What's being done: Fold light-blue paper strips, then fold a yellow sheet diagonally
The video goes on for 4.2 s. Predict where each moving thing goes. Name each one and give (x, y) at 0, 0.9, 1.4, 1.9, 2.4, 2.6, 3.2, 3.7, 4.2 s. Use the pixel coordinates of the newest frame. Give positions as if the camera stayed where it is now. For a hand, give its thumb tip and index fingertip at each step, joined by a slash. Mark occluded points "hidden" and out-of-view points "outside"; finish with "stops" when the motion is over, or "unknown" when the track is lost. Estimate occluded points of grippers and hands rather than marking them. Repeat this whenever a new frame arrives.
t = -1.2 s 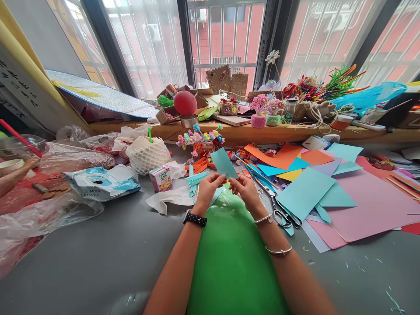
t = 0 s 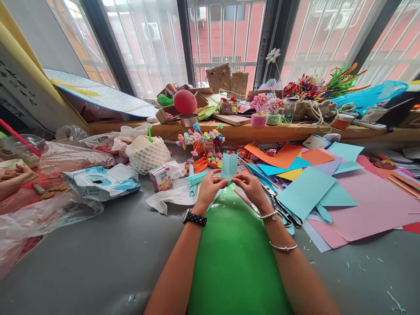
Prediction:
small light-blue folded paper: (229, 166) (224, 165) (222, 168) (221, 167) stops
right hand: (232, 180)/(232, 183) (234, 177)/(236, 168) (232, 178)/(231, 182) (230, 179)/(230, 182) (227, 183)/(226, 186) (227, 184)/(226, 187) (231, 179)/(229, 184) stops

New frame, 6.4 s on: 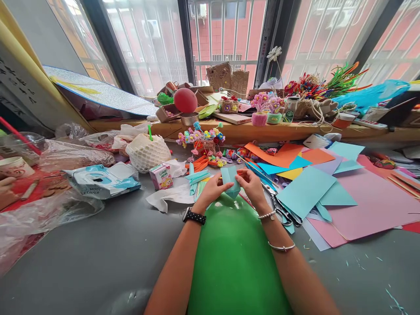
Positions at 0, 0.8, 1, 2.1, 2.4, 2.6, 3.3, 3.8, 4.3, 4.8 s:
small light-blue folded paper: (230, 180) (229, 184) (229, 184) (227, 185) (227, 185) (226, 185) (228, 189) (228, 190) stops
left hand: (233, 184)/(232, 177) (228, 178)/(229, 182) (230, 178)/(230, 180) (227, 176)/(226, 180) (228, 177)/(226, 177) (228, 177)/(227, 176) (231, 181)/(231, 180) (232, 181)/(231, 183) (232, 180)/(230, 183) (233, 183)/(230, 188)
right hand: (236, 176)/(236, 173) (237, 175)/(237, 165) (237, 175)/(236, 167) (235, 179)/(227, 171) (234, 181)/(224, 172) (233, 181)/(224, 172) (234, 176)/(232, 179) (234, 176)/(233, 180) (232, 177)/(234, 185) (234, 178)/(235, 183)

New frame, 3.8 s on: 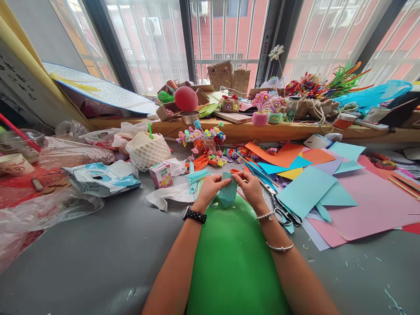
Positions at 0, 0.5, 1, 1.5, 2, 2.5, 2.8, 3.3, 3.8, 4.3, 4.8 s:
small light-blue folded paper: (228, 189) (226, 189) (227, 192) (228, 191) (231, 164) (223, 163) (225, 166) (228, 167) (230, 169) stops
left hand: (232, 180)/(231, 182) (232, 179)/(230, 182) (233, 182)/(230, 187) (234, 184)/(231, 187) (226, 171)/(225, 173) (224, 172)/(225, 173) (224, 173)/(223, 176) (227, 175)/(224, 178) (231, 178)/(228, 179) (232, 179)/(228, 176) (233, 182)/(229, 179)
right hand: (234, 175)/(233, 179) (232, 176)/(234, 185) (234, 177)/(235, 183) (234, 177)/(235, 182) (242, 170)/(242, 173) (229, 181)/(229, 181) (235, 177)/(232, 173) (232, 183)/(229, 180) (233, 180)/(233, 181) stops

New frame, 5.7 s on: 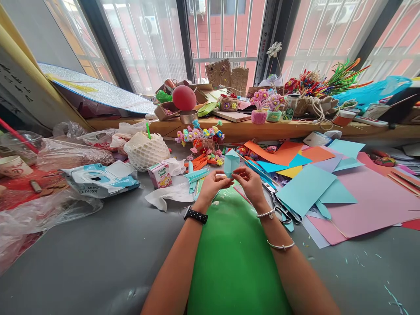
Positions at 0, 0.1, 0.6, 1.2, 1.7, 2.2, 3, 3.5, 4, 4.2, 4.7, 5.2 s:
small light-blue folded paper: (231, 163) (231, 163) (230, 164) (225, 167) (222, 165) (222, 165) (221, 167) (215, 167) (221, 168) (223, 167) stops
left hand: (234, 179)/(226, 174) (233, 179)/(226, 173) (234, 181)/(227, 176) (229, 177)/(222, 172) (227, 175)/(217, 172) (227, 176)/(217, 172) (227, 176)/(217, 171) (222, 173)/(213, 170) (228, 176)/(217, 171) (230, 178)/(217, 171) stops
right hand: (234, 175)/(234, 174) (234, 174)/(235, 171) (235, 173)/(235, 179) (232, 177)/(231, 181) (231, 179)/(229, 181) (230, 178)/(229, 181) (227, 178)/(230, 185) (225, 183)/(226, 186) (228, 180)/(229, 185) (228, 181)/(233, 185) (231, 177)/(230, 185) (235, 174)/(232, 180)

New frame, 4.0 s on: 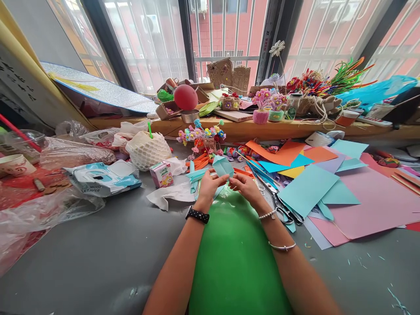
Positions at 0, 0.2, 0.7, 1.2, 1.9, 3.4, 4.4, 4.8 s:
small light-blue folded paper: (222, 167) (225, 167) (224, 168) (225, 169) (224, 178) (230, 179) stops
left hand: (230, 176)/(218, 171) (231, 177)/(219, 171) (231, 177)/(219, 171) (231, 179)/(221, 172) (219, 170)/(217, 168) (226, 173)/(227, 174) (228, 178)/(226, 177) (229, 179)/(228, 178)
right hand: (229, 179)/(231, 185) (230, 181)/(234, 185) (232, 177)/(231, 185) (236, 174)/(234, 180) (234, 181)/(236, 186) (243, 179)/(234, 173) (236, 176)/(234, 179) (235, 175)/(235, 180)

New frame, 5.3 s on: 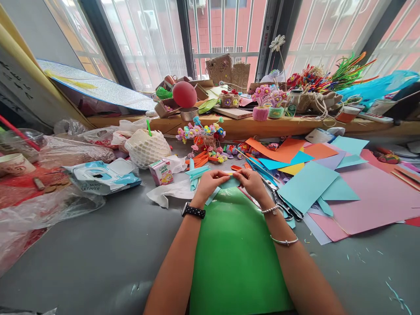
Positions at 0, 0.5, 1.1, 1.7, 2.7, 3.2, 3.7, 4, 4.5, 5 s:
left hand: (231, 177)/(230, 177) (229, 176)/(227, 178) (228, 173)/(225, 176) (231, 177)/(230, 179) (231, 174)/(230, 178) (230, 175)/(231, 178) (228, 173)/(226, 176) (224, 170)/(220, 173) (224, 175)/(224, 171) (224, 174)/(226, 171)
right hand: (233, 174)/(233, 179) (233, 174)/(234, 180) (236, 172)/(239, 177) (235, 173)/(235, 176) (235, 172)/(234, 172) (233, 174)/(231, 167) (234, 172)/(230, 167) (234, 173)/(234, 177) (235, 176)/(233, 173) (239, 174)/(232, 171)

